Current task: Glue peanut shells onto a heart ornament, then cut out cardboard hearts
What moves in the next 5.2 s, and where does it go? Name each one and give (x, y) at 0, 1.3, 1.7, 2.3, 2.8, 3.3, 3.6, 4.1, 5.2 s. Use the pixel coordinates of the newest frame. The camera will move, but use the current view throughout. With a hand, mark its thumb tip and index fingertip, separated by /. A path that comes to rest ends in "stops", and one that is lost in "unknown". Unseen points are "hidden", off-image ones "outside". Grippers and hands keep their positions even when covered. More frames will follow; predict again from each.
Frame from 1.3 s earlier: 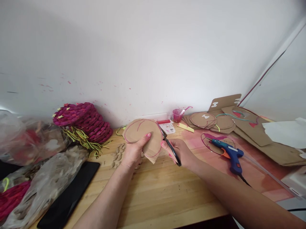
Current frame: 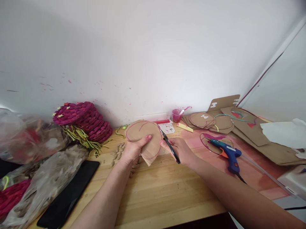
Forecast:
cardboard piece with red heart outline: (145, 135) (147, 134) (145, 135) (145, 135) (145, 134) (145, 135) (145, 135) (147, 136) (142, 128)
left hand: (151, 135)/(144, 125) (132, 124)/(140, 123) (153, 134)/(147, 126) (152, 135)/(146, 126) (152, 134)/(146, 127) (153, 135)/(146, 126) (153, 135)/(146, 127) (154, 137)/(149, 129) (150, 133)/(143, 129)
right hand: (159, 142)/(172, 150) (159, 140)/(170, 148) (158, 142)/(169, 150) (158, 142)/(169, 152) (159, 141)/(167, 151) (159, 141)/(168, 152) (159, 142)/(170, 152) (160, 138)/(166, 147) (156, 143)/(161, 152)

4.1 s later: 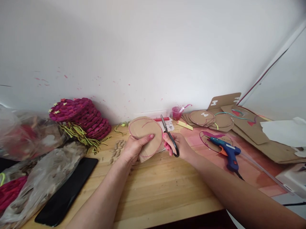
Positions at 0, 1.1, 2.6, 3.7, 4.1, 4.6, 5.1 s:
cardboard piece with red heart outline: (146, 134) (141, 125) (141, 127) (139, 127) (139, 128) (142, 126) (149, 124)
black-handled scissors: (169, 135) (164, 139) (163, 143) (162, 143) (162, 143) (165, 142) (170, 135)
left hand: (153, 135)/(148, 126) (149, 130)/(142, 127) (152, 132)/(152, 143) (153, 133)/(152, 138) (153, 135)/(154, 143) (147, 131)/(146, 131) (149, 130)/(146, 131)
right hand: (159, 136)/(166, 145) (155, 141)/(160, 149) (156, 141)/(159, 153) (155, 142)/(160, 153) (156, 141)/(162, 155) (158, 139)/(162, 151) (164, 130)/(163, 144)

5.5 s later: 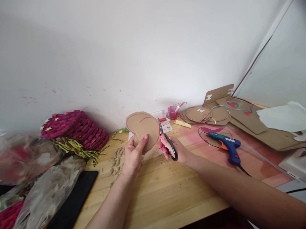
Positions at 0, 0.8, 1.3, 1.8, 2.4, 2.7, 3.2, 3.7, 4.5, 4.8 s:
left hand: (148, 136)/(144, 135) (146, 137)/(142, 133) (143, 137)/(140, 133) (143, 137)/(140, 133) (142, 137)/(139, 133) (146, 139)/(143, 135) (145, 139)/(143, 135) (138, 132)/(139, 129) (149, 136)/(140, 128) (149, 136)/(140, 129)
right hand: (160, 134)/(160, 148) (159, 136)/(164, 148) (159, 136)/(167, 149) (158, 139)/(168, 149) (155, 141)/(168, 150) (158, 137)/(165, 150) (159, 137)/(168, 148) (160, 134)/(168, 146) (160, 136)/(161, 148) (160, 136)/(164, 148)

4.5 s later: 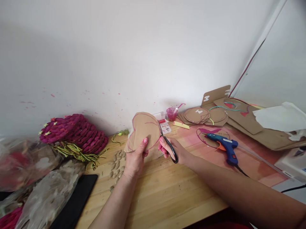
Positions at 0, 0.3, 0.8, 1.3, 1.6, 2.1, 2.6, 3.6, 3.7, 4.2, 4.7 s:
right hand: (159, 138)/(160, 150) (159, 138)/(163, 150) (159, 139)/(165, 151) (157, 142)/(168, 152) (160, 137)/(163, 151) (158, 139)/(167, 150) (156, 142)/(168, 150) (157, 141)/(167, 152) (157, 141)/(167, 152) (156, 143)/(168, 152) (157, 140)/(165, 150)

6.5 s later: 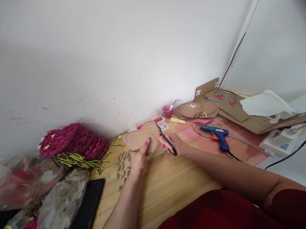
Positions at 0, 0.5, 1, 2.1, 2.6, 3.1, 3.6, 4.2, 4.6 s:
right hand: (157, 137)/(164, 147) (157, 138)/(166, 147) (157, 139)/(168, 147) (158, 137)/(170, 146) (159, 136)/(167, 145) (159, 137)/(170, 145) (159, 137)/(172, 144) (159, 138)/(171, 143) (159, 136)/(163, 144)

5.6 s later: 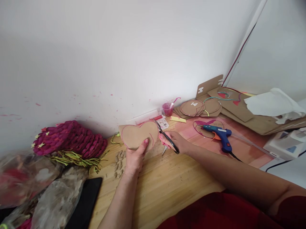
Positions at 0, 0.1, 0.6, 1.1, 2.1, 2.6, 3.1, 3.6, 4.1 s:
left hand: (148, 139)/(141, 132) (147, 139)/(141, 132) (148, 139)/(140, 133) (147, 139)/(139, 132) (144, 138)/(137, 132) (142, 138)/(135, 132) (140, 138)/(132, 131) (144, 141)/(138, 132) (143, 143)/(137, 134)
right hand: (158, 136)/(165, 144) (158, 136)/(165, 144) (158, 136)/(168, 144) (158, 137)/(168, 145) (157, 139)/(169, 146) (157, 141)/(171, 147) (156, 142)/(170, 147) (157, 144)/(169, 148) (158, 143)/(173, 148)

